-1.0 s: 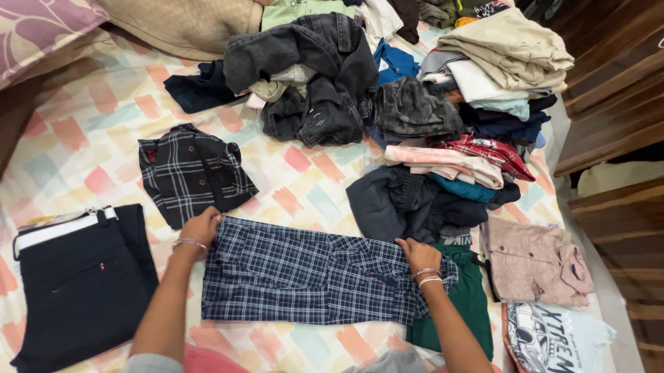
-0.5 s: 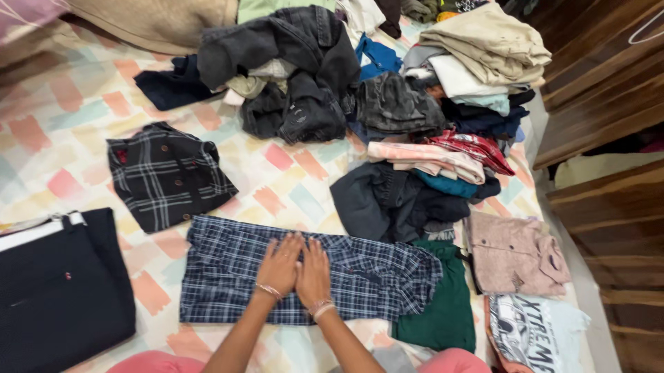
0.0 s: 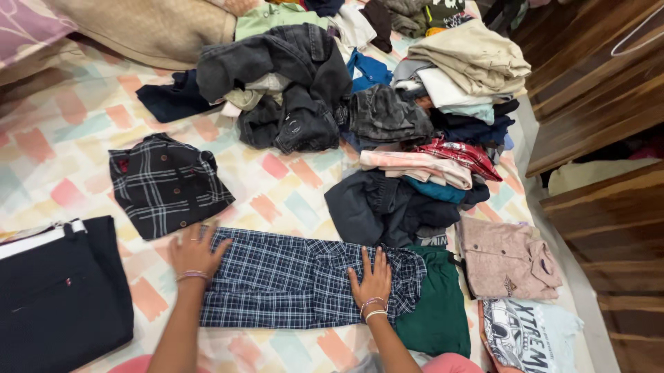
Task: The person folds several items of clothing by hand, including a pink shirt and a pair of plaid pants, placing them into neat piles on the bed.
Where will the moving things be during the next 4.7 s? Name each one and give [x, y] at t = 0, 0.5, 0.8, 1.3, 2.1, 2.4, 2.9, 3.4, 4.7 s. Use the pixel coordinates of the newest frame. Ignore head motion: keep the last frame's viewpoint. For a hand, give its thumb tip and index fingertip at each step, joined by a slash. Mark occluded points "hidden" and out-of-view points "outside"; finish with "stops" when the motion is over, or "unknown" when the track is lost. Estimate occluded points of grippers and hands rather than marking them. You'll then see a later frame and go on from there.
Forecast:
blue plaid shirt: [306, 281] [303, 291] [322, 293] [380, 282] [370, 286] stops
left hand: [227, 244]/[212, 224] [221, 298]/[190, 270] [260, 281]/[246, 236] [384, 284]/[388, 266] [327, 271]/[328, 258] [323, 279]/[328, 271] [325, 284]/[326, 278] [317, 289]/[324, 279] [340, 270]/[332, 260]
right hand: [351, 268]/[366, 246] [267, 315]/[297, 276] [327, 292]/[325, 266] [414, 278]/[406, 274] [416, 275]/[411, 269] [418, 274]/[411, 269] [374, 296]/[382, 275] [347, 307]/[368, 266] [402, 275]/[406, 267]

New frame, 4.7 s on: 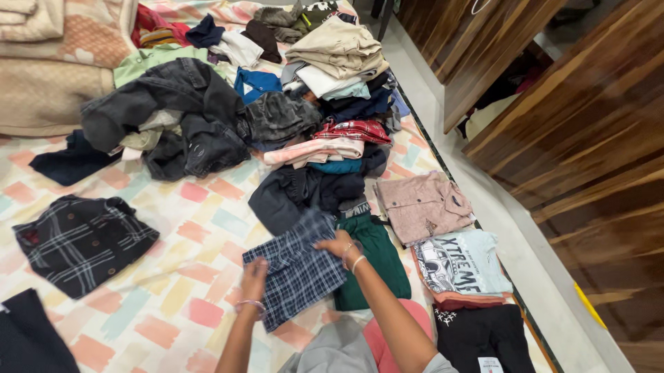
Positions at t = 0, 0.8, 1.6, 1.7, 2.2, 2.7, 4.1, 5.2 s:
blue plaid shirt: [296, 268] [238, 274] [328, 213] [374, 195] [417, 208] [412, 206] [414, 207] [411, 191]
left hand: [262, 261]/[258, 256] [188, 290]/[175, 301] [321, 219]/[312, 198] [357, 205]/[349, 187] [401, 218]/[386, 221] [391, 223]/[372, 211] [389, 221]/[390, 209] [274, 261]/[270, 251]
right hand: [313, 245]/[320, 238] [285, 274]/[294, 266] [375, 213]/[363, 207] [419, 195]/[409, 188] [429, 219]/[439, 221] [417, 220]/[437, 211] [397, 238]/[399, 250] [361, 220]/[379, 206]

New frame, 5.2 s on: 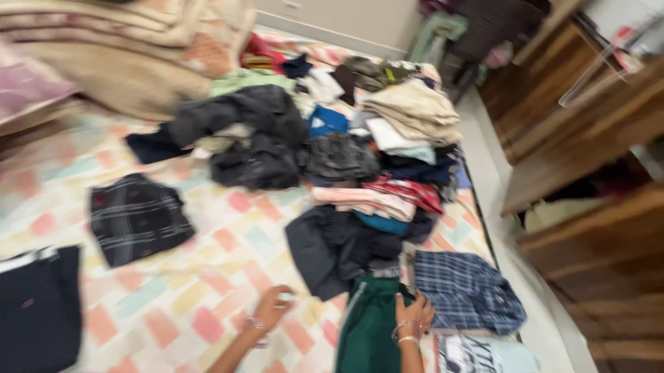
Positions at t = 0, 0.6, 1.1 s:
black checked shirt with brown buttons: [138, 219] [138, 209] [158, 250]
left hand: [293, 302]/[292, 291] [119, 264]/[116, 260] [76, 275]/[119, 271]
right hand: [392, 291]/[417, 282] [159, 222]/[183, 214] [170, 260]/[177, 252]

